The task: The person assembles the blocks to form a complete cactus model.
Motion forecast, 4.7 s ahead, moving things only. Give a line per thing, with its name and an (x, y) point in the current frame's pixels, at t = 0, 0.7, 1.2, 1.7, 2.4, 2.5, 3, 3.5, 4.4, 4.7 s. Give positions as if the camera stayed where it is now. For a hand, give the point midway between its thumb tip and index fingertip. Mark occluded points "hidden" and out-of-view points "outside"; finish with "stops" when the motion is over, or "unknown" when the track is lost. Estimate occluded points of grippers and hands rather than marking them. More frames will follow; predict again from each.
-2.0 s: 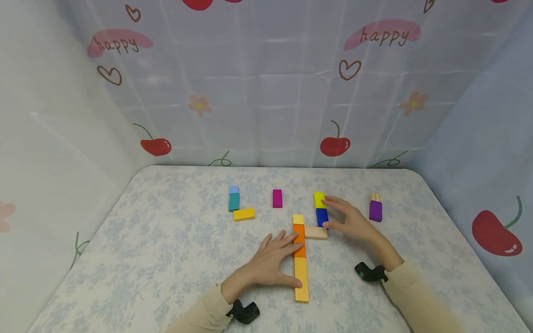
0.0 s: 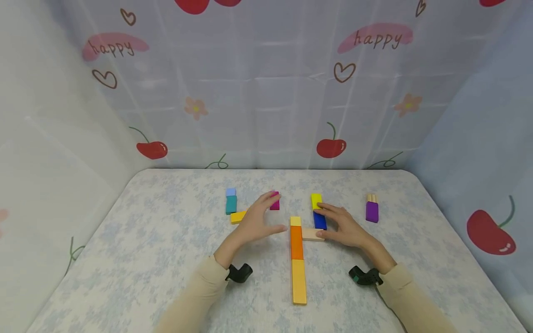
magenta block: (276, 203) (276, 203) (276, 203) (275, 200) (280, 199) (282, 200) (293, 204) stops
left hand: (287, 212) (278, 197) (277, 196) (276, 198) (281, 197) (283, 197) (295, 202) (297, 204) stops

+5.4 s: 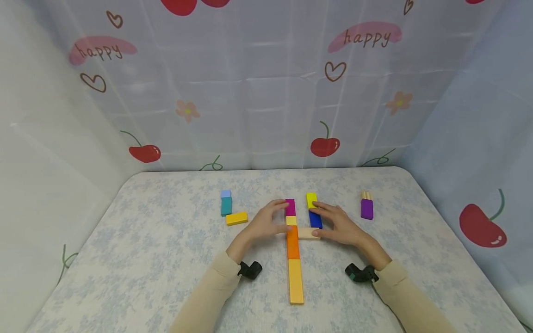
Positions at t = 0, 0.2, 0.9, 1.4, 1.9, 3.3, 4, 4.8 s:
purple block: (366, 209) (366, 209) (366, 209) (366, 209) hidden (366, 208) (364, 211) (337, 182)
left hand: (293, 215) (295, 224) (297, 234) unknown

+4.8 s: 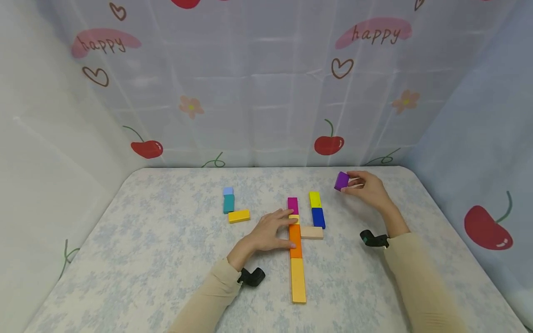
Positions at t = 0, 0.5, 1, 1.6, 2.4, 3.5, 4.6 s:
purple block: (341, 181) (310, 175) (298, 183) (294, 188) stops
right hand: (345, 181) (315, 175) (301, 181) (297, 188) (295, 190) (316, 185) (380, 186)

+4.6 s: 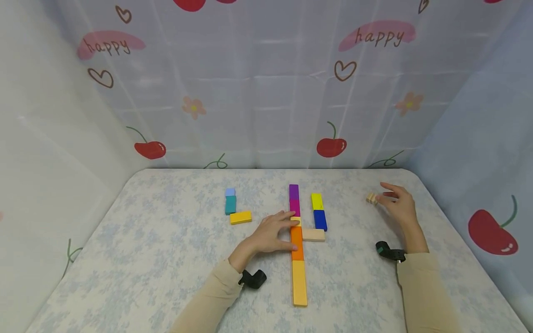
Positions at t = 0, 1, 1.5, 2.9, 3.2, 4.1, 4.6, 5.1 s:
small ridged wooden block: (372, 198) (373, 198) (373, 198) (317, 161) (303, 168) (293, 177) (293, 181) (293, 182)
right hand: (382, 189) (379, 196) (379, 198) (322, 162) (308, 168) (298, 177) stops

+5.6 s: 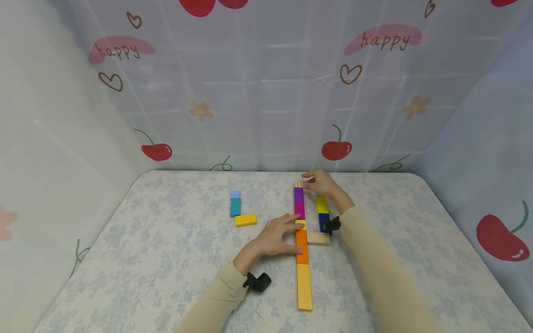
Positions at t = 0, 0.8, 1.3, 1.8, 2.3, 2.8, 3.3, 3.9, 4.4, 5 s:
right hand: (305, 180) (327, 208) (326, 218) (324, 223) (324, 224) unknown

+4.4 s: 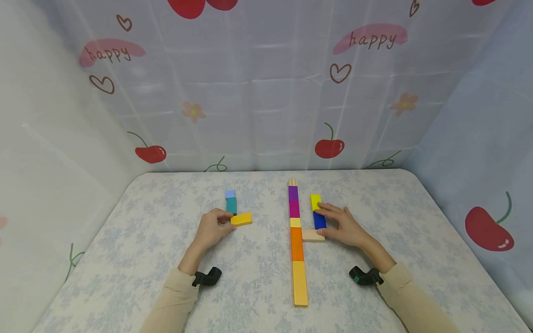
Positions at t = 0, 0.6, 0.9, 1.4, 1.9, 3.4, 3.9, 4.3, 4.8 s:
short golden-yellow block: (241, 219) (247, 219) (257, 220) (274, 217) (278, 216) stops
left hand: (237, 222) (242, 221) (253, 221) (270, 218) (274, 216) (275, 218) (275, 217) (273, 215) (245, 204)

